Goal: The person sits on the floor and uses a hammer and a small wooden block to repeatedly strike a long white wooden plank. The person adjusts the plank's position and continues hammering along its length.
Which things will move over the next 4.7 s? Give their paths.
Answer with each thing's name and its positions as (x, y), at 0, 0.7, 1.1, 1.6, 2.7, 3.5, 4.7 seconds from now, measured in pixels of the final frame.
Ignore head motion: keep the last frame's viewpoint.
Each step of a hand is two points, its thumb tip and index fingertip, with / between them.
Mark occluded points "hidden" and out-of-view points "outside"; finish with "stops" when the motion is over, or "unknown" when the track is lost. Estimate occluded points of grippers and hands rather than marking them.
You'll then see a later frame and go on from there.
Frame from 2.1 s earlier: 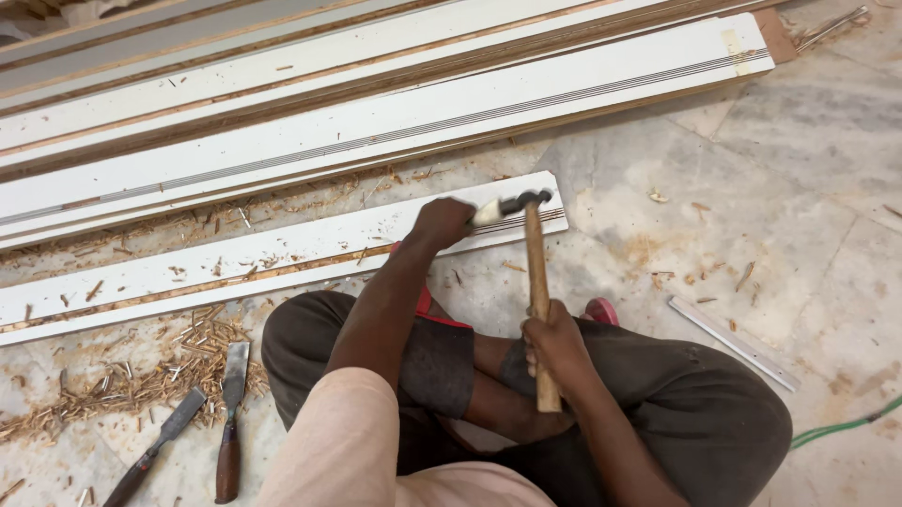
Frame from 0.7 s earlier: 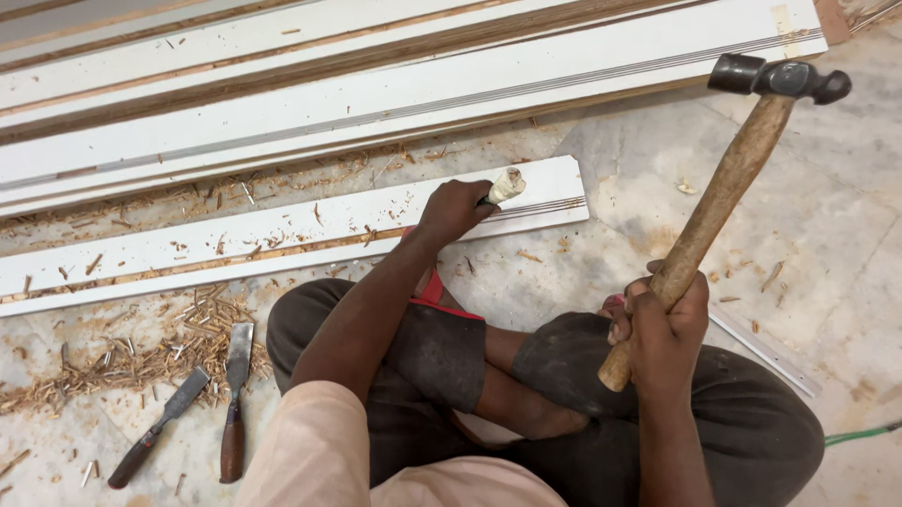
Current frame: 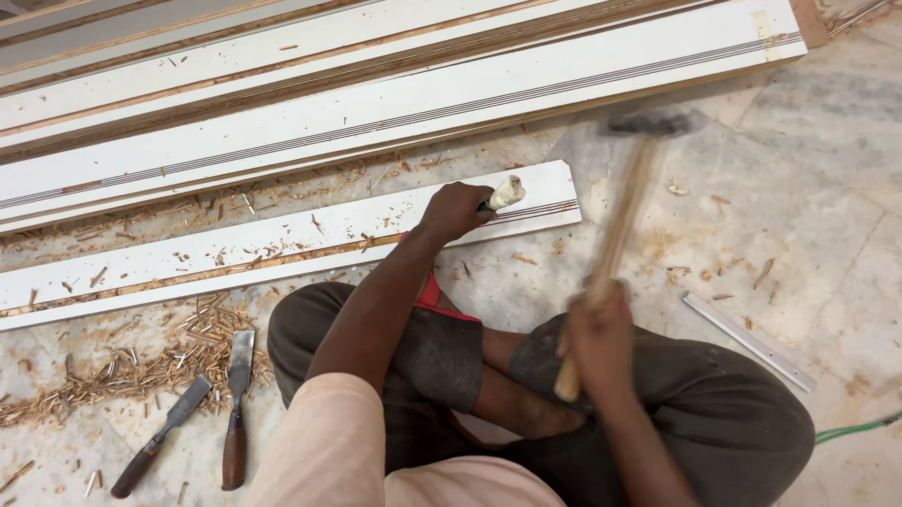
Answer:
ball-peen hammer with wooden handle: (617, 232) (624, 237) (605, 241) (537, 275) (607, 235) (544, 264) (552, 268)
chisel with white-wrapped handle: (495, 200) (476, 194) (478, 198) (465, 208) (480, 202) (479, 196) (419, 192)
left hand: (493, 216)/(489, 205) (485, 209)/(473, 200) (485, 216)/(474, 205) (463, 219)/(455, 210) (484, 218)/(476, 207) (481, 218)/(475, 207) (429, 208)/(419, 200)
right hand: (574, 300)/(583, 289) (587, 293)/(594, 277) (574, 302)/(578, 284) (524, 328)/(527, 318) (572, 299)/(579, 287) (531, 316)/(534, 307) (535, 310)/(539, 303)

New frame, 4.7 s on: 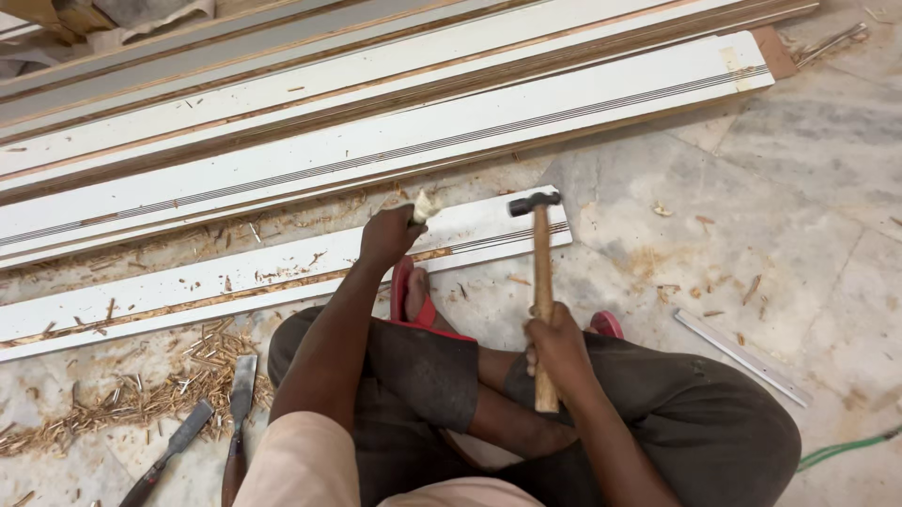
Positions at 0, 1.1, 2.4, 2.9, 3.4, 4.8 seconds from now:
ball-peen hammer with wooden handle: (543, 282) (544, 290) (543, 288) (548, 257) (747, 265) (614, 248)
chisel with white-wrapped handle: (417, 214) (469, 215) (477, 215) (479, 214) (483, 212) (504, 213)
left hand: (426, 229)/(417, 222) (483, 221)/(475, 204) (488, 224)/(480, 220) (490, 225)/(482, 219) (491, 224)/(485, 217) (505, 231)/(498, 221)
right hand: (528, 322)/(532, 315) (529, 318)/(536, 320) (526, 316)/(533, 316) (533, 324)/(549, 303) (647, 293)/(675, 280) (582, 305)/(593, 293)

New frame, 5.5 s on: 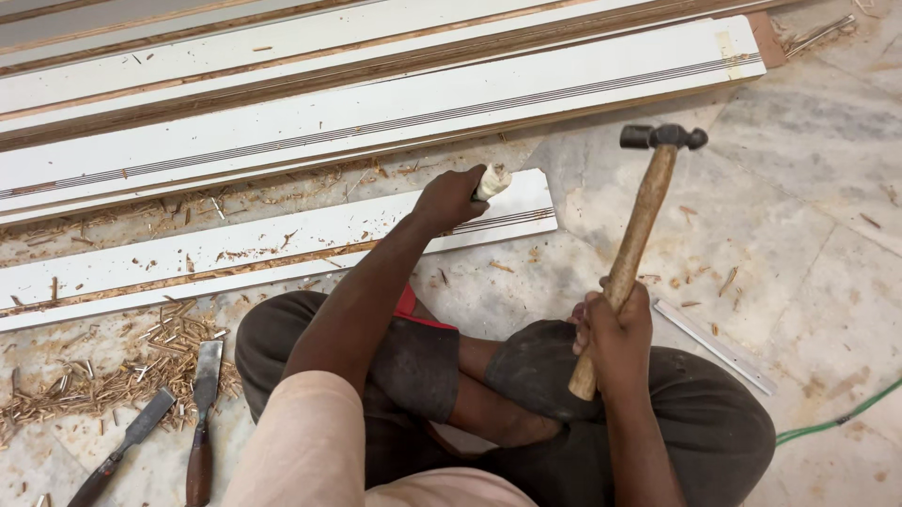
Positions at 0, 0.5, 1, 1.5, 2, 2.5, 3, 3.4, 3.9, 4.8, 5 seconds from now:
ball-peen hammer with wooden handle: (636, 239) (681, 227) (684, 227) (667, 237) (685, 247) (635, 252) (664, 237) (629, 225) (617, 240) (648, 222) (677, 211)
chisel with white-wrapped handle: (483, 192) (503, 197) (513, 203) (518, 208) (514, 202) (519, 202) (519, 205) (465, 194) (490, 199) stops
left hand: (486, 207)/(483, 178) (502, 213)/(498, 202) (504, 218)/(502, 206) (507, 223)/(505, 211) (506, 218)/(504, 206) (509, 221)/(506, 206) (508, 220)/(505, 207) (468, 210)/(461, 194) (492, 216)/(487, 203) stops
right hand: (593, 295)/(599, 284) (618, 297)/(628, 280) (623, 291)/(633, 282) (624, 292)/(630, 278) (637, 293)/(642, 279) (593, 302)/(602, 295) (599, 295)/(609, 295) (590, 282)/(598, 269) (584, 294)/(589, 280) (603, 291)/(612, 274) (621, 291)/(632, 272)

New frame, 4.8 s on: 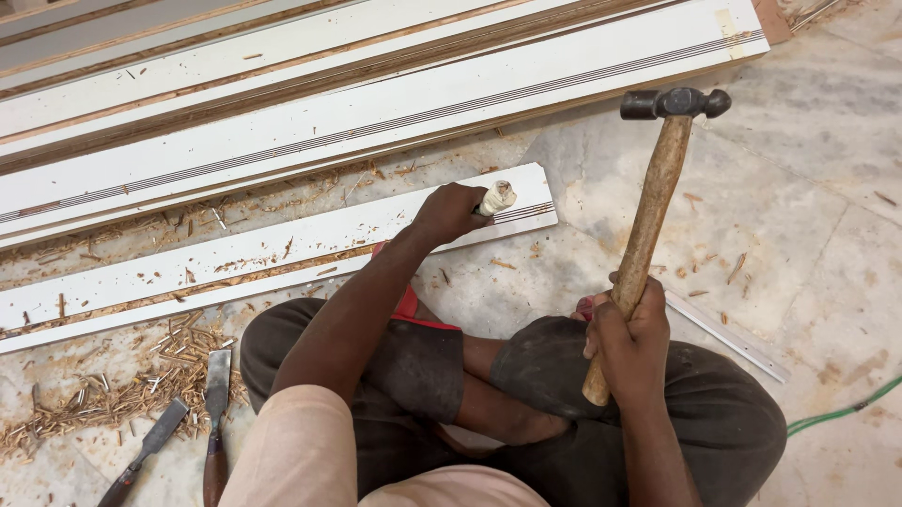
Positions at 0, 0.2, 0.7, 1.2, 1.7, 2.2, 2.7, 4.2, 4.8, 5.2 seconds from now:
ball-peen hammer with wooden handle: (647, 223) (677, 211) (685, 218) (560, 266) (559, 274) (566, 275) (572, 280) (640, 239) (540, 293) (641, 244)
chisel with white-wrapped handle: (486, 206) (484, 203) (484, 204) (490, 203) (499, 199) (503, 199) (506, 207) (493, 202) (477, 216) (463, 198)
left hand: (493, 221)/(487, 206) (492, 221)/(484, 205) (491, 219)/(483, 207) (493, 219)/(487, 205) (500, 217)/(494, 202) (502, 221)/(495, 206) (500, 225)/(493, 210) (495, 220)/(491, 205) (475, 232)/(470, 217) (474, 217)/(465, 201)
right hand: (603, 297)/(613, 278) (622, 296)/(633, 276) (621, 308)/(634, 286) (533, 320)/(542, 339) (532, 326)/(545, 321) (549, 325)/(559, 322) (549, 321)/(560, 318) (584, 304)/(594, 298) (524, 336)/(531, 333) (600, 299)/(608, 282)

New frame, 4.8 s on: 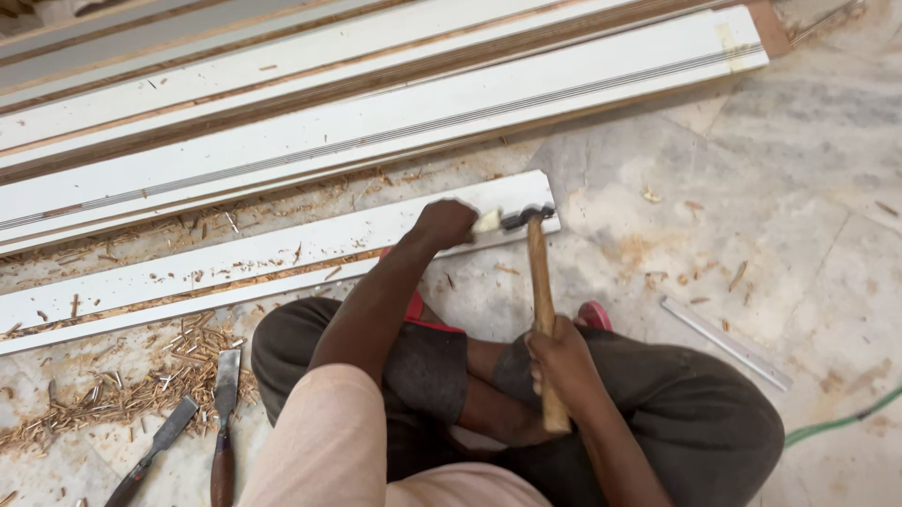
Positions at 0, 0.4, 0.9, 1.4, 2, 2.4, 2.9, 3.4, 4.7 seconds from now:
ball-peen hammer with wooden handle: (541, 296) (636, 246) (599, 253) (590, 257) (546, 268) (576, 257) (546, 273) (540, 293) (637, 235)
chisel with white-wrapped handle: (479, 225) (466, 207) (477, 202) (474, 205) (484, 208) (483, 209) (497, 209) (481, 226) (488, 209)
left hand: (478, 240)/(473, 226) (476, 225)/(468, 210) (490, 217)/(481, 206) (488, 218)/(478, 208) (492, 223)/(484, 213) (491, 227)/(482, 216) (500, 228)/(492, 215) (480, 238)/(470, 228) (494, 224)/(485, 212)
right hand: (527, 337)/(533, 335) (598, 299)/(606, 283) (571, 305)/(577, 291) (565, 306)/(571, 294) (537, 323)/(552, 312) (541, 319)/(553, 311) (536, 323)/(541, 312) (525, 329)/(530, 323) (582, 302)/(595, 286)

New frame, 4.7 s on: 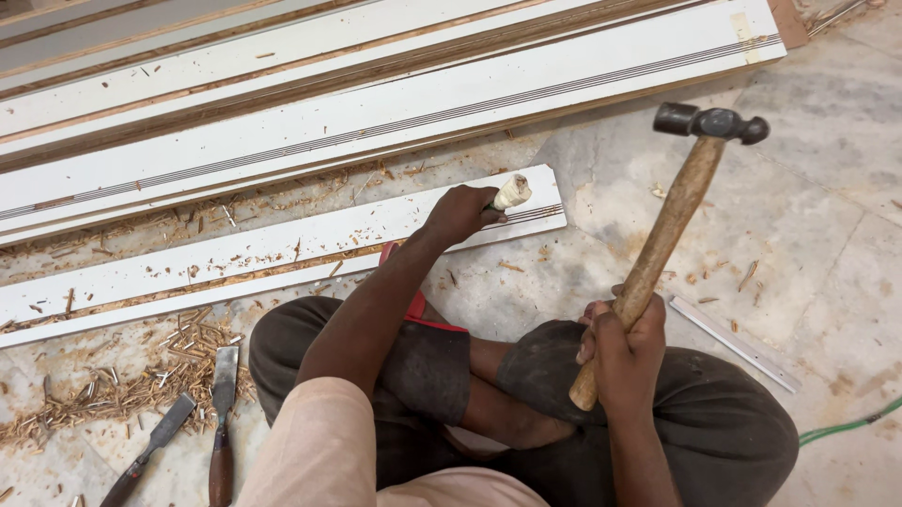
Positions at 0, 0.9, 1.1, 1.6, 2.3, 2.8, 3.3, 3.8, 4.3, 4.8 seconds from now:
ball-peen hammer with wooden handle: (664, 237) (567, 270) (626, 241) (620, 245) (567, 266) (558, 268) (548, 289) (570, 270) (565, 266) (657, 212)
chisel with white-wrapped handle: (500, 201) (464, 208) (472, 196) (487, 193) (491, 197) (485, 193) (470, 211) (490, 193) stops
left hand: (507, 218)/(498, 204) (468, 225)/(455, 215) (481, 214)/(473, 202) (498, 211)/(487, 200) (499, 214)/(487, 204) (492, 210)/(479, 199) (464, 225)/(461, 214) (492, 206)/(484, 199) stops
right hand: (602, 305)/(615, 289) (550, 327)/(555, 317) (586, 301)/(595, 287) (583, 303)/(591, 288) (549, 313)/(554, 302) (539, 318)/(545, 310) (533, 327)/(539, 327) (547, 312)/(552, 303) (543, 315)/(549, 306) (606, 293)/(618, 273)

